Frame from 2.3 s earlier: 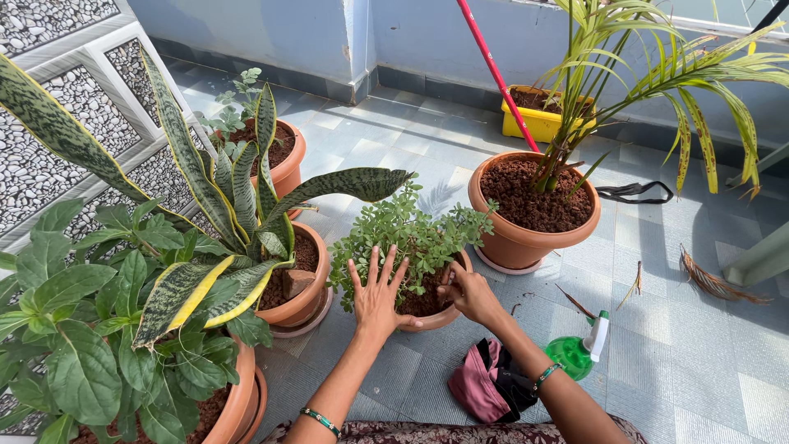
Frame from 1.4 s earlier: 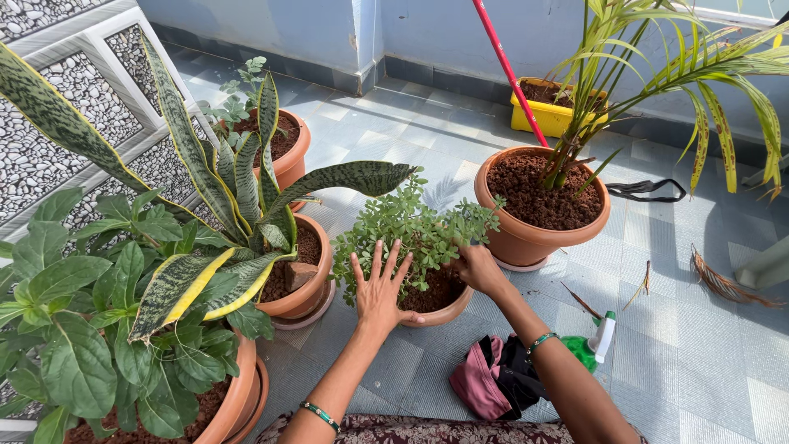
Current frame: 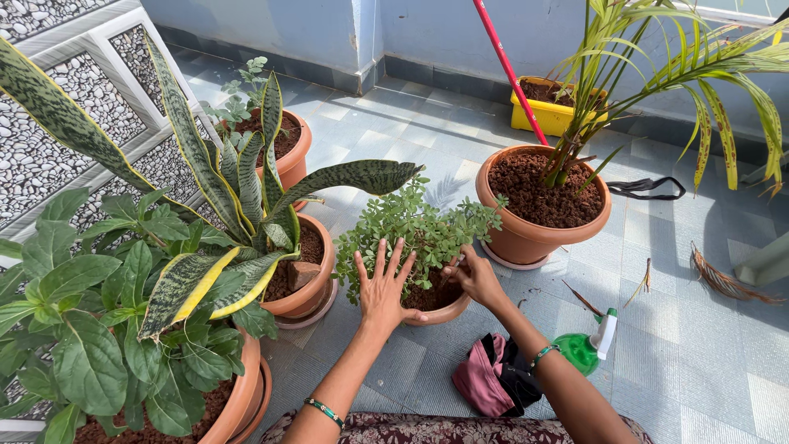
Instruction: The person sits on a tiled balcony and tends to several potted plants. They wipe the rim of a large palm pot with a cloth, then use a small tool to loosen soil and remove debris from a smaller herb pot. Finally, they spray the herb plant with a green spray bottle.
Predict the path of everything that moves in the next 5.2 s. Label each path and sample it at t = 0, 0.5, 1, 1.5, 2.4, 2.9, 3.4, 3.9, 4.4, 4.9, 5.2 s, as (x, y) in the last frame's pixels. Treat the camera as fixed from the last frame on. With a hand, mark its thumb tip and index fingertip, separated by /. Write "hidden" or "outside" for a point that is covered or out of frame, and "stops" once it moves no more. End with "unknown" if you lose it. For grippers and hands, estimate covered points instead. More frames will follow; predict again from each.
small white-handled soil tool: (451, 270) (446, 274) (454, 265) (446, 277) (452, 268) (465, 255) (460, 264) (473, 248) (462, 268) (472, 251) (484, 252)
left hand: (424, 325)/(413, 251) (424, 324)/(412, 251) (424, 326)/(412, 251) (425, 326)/(413, 251) (425, 327)/(412, 250) (426, 327)/(413, 250) (426, 327)/(413, 251) (426, 327)/(413, 251) (426, 328)/(413, 251) (426, 327)/(413, 251) (436, 325)/(443, 268)
right hand: (447, 271)/(454, 257) (438, 274)/(445, 270) (448, 271)/(455, 264) (445, 273)/(453, 263) (453, 262)/(455, 244) (457, 259)/(463, 251) (457, 265)/(466, 261) (460, 254)/(470, 248) (455, 268)/(466, 265) (459, 258)/(470, 253) (474, 254)/(482, 253)

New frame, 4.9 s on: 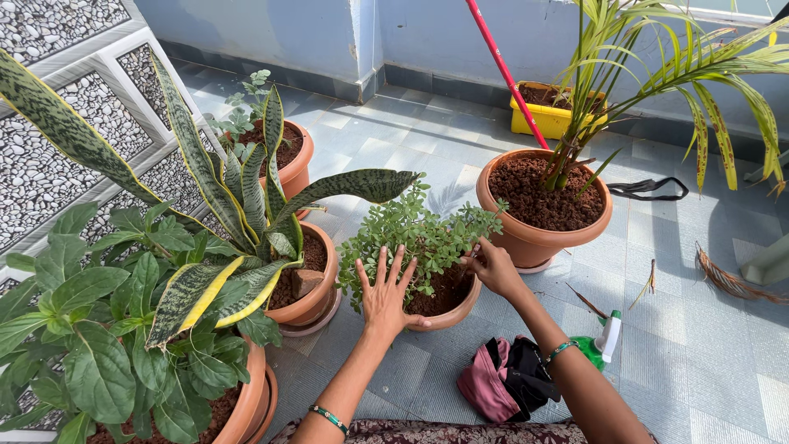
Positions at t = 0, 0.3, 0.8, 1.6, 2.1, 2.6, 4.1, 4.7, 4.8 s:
small white-handled soil tool: (472, 254) (484, 255) (518, 286) (493, 325) (502, 323) (473, 292) (454, 261) (455, 255) (455, 255)
left hand: (427, 331)/(414, 255) (438, 329)/(443, 271) (429, 307)/(437, 307) (363, 280)/(378, 296) (452, 329)/(461, 315) (407, 279)/(446, 261) (394, 270)/(444, 259) stops
right hand: (460, 261)/(470, 256) (474, 257)/(482, 256) (532, 276)/(531, 281) (506, 312)/(503, 314) (518, 310)/(516, 316) (470, 292)/(477, 290) (449, 278)/(456, 267) (455, 269)/(457, 254) (454, 268)/(458, 256)

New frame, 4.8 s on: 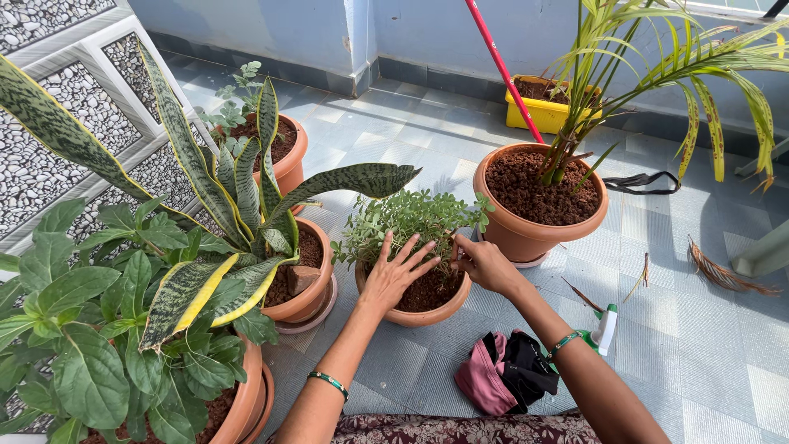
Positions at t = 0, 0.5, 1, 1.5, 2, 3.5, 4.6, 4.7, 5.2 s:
small white-handled soil tool: (454, 252) (452, 260) (442, 278) (441, 272) (454, 265) (513, 286) hidden hidden hidden
left hand: (391, 268)/(441, 256) (390, 268)/(440, 255) (391, 266)/(440, 252) (390, 266)/(436, 253) (392, 271)/(437, 256) (354, 286)/(374, 298) (419, 313)/(417, 302) (419, 309)/(419, 298) (404, 312)/(406, 303)
right hand: (452, 265)/(457, 253) (448, 270)/(454, 262) (434, 284)/(440, 278) (434, 277)/(444, 268) (443, 274)/(450, 261) (509, 281)/(514, 281) (452, 303)/(464, 288) (453, 306)/(469, 289) (417, 334)/(427, 313)

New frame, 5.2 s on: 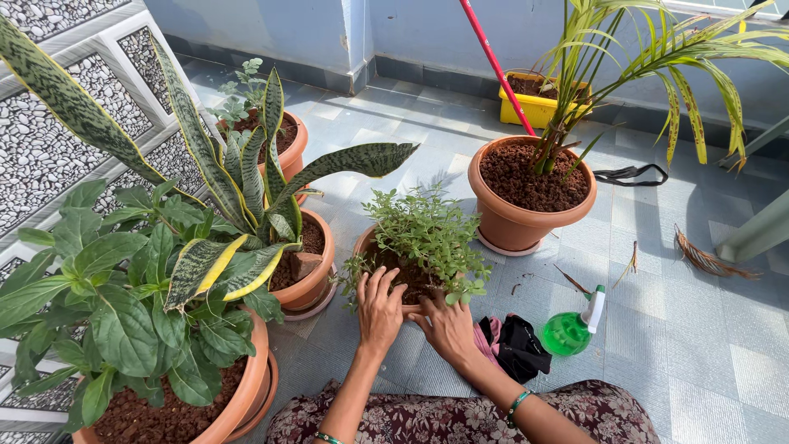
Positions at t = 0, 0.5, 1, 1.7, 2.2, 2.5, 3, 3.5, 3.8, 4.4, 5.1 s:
left hand: (401, 294)/(403, 286) (431, 278)/(421, 280) (424, 281)/(413, 276) (415, 273)/(409, 272) (428, 265)/(427, 263) (423, 275)/(423, 269) (425, 270)/(420, 265) (419, 257)/(409, 255) (412, 265)/(414, 266) (446, 299)/(421, 276) (432, 248)/(420, 246)
right hand: (413, 314)/(422, 295) (447, 308)/(452, 300) (459, 291)/(460, 276) (462, 272)/(463, 259) (512, 255)/(519, 240) (442, 307)/(446, 302) (454, 298)/(459, 291) (457, 297)/(461, 292) (468, 273)/(469, 272) (501, 285)/(515, 259) (455, 280)/(455, 273)

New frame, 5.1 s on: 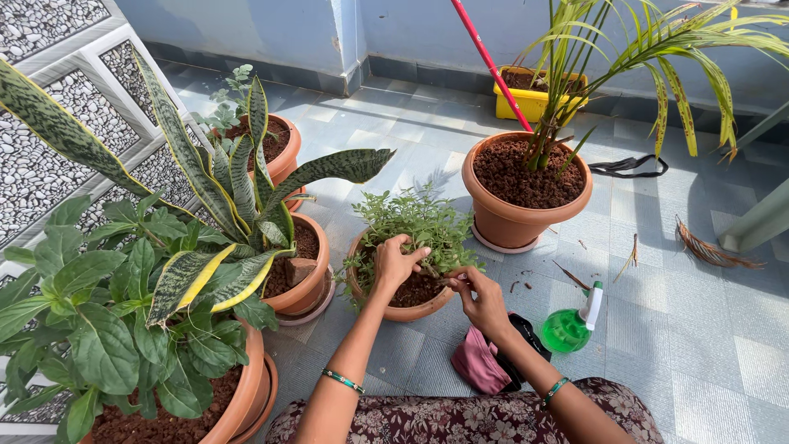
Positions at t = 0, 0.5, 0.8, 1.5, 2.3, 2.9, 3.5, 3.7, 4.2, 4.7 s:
small white-handled soil tool: (454, 281) (434, 281) (428, 283) (433, 283) (440, 282) (432, 283) (439, 274) hidden hidden hidden
right hand: (451, 281)/(451, 274) (435, 284)/(439, 277) (427, 288)/(429, 281) (423, 287)/(420, 281) (442, 282)/(445, 276) (426, 288)/(430, 281) (436, 279)/(438, 271) (438, 278)/(438, 271) (441, 281)/(441, 276) (430, 290)/(425, 283)

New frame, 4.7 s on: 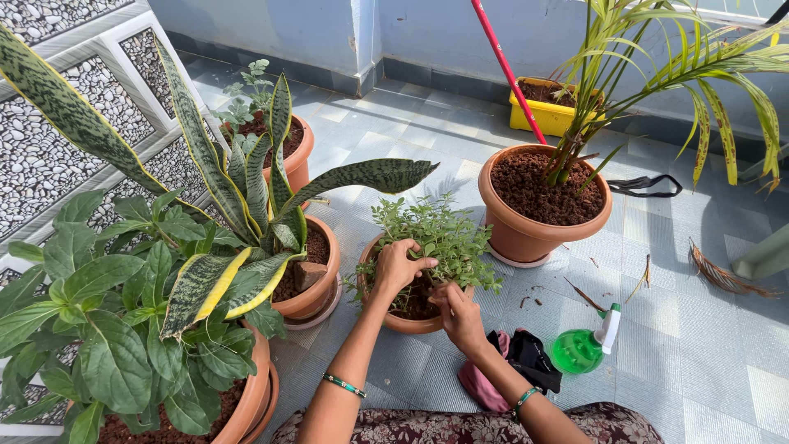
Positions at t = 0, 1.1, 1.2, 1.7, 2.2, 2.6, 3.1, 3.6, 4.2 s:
small white-handled soil tool: hidden (473, 308) (483, 310) (503, 313) (511, 318) (514, 314) (545, 290) (461, 246) (459, 247)
left hand: (436, 262)/(420, 255) (447, 270)/(429, 268) (438, 287)/(420, 282) (400, 320)/(402, 325) (359, 287)/(377, 297) (399, 334)/(410, 350) (442, 284)/(443, 259) (432, 287)/(425, 263) (431, 289)/(425, 266)
right hand: (444, 304)/(440, 297) (461, 309)/(467, 305) (487, 309)/(494, 305) (516, 311)/(520, 309) (525, 313)/(526, 312) (528, 307)/(526, 309) (557, 286)/(556, 287) (459, 251)/(467, 245) (452, 263)/(458, 258)

